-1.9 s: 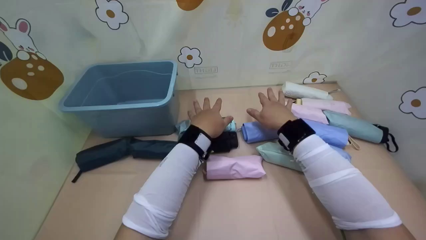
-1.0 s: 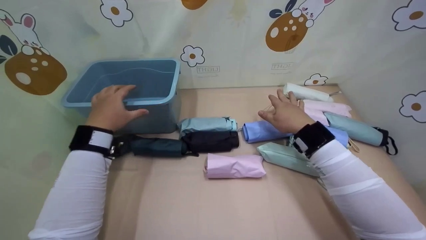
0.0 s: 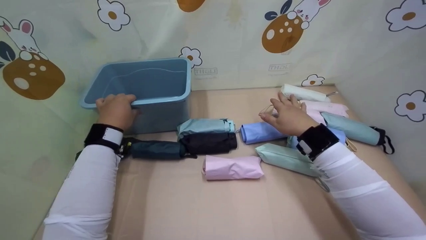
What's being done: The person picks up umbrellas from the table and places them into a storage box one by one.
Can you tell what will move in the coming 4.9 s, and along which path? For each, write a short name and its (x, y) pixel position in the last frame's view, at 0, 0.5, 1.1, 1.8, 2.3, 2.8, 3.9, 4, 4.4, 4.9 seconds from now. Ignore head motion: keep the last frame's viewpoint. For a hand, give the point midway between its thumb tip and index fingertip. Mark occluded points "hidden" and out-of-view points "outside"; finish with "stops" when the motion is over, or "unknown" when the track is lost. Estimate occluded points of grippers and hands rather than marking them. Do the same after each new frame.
blue plastic storage box: (141, 94) (154, 89) (195, 89) (226, 88) stops
periwinkle blue folded umbrella: (261, 133) (261, 133) (261, 133) (261, 133) (263, 132) (261, 131) (244, 88) (241, 88) (245, 88) (230, 92)
left hand: (135, 109) (149, 106) (188, 106) (219, 103) (209, 108) (213, 109) stops
right hand: (263, 109) (263, 111) (261, 113) (262, 120) (271, 131) (269, 131) (243, 89) (245, 85) (248, 85) (249, 82)

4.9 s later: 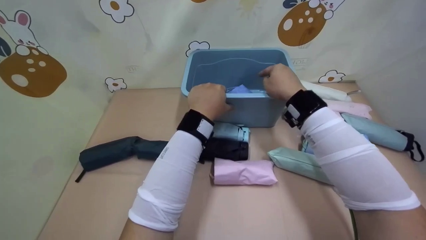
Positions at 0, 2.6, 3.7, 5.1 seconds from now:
pale teal umbrella with black strap: (375, 132) hidden (255, 66) (250, 80)

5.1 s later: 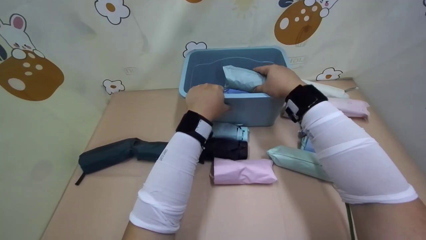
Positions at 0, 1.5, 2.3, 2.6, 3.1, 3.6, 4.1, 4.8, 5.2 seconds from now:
pale teal umbrella with black strap: (247, 79) (254, 91) stops
right hand: (251, 82) (253, 86) (258, 84) (255, 84) (255, 82) (272, 65) (314, 79) (312, 112) (312, 112)

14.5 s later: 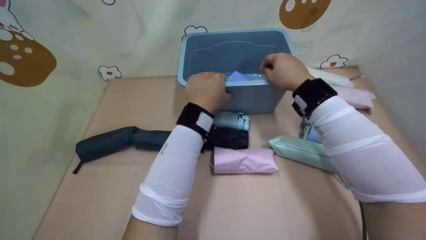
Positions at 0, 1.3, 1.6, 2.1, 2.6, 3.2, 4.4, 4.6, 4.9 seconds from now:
right hand: (260, 73) (265, 72) (267, 73) (269, 73) (270, 73) (270, 74) (285, 77) (292, 81) (296, 102)

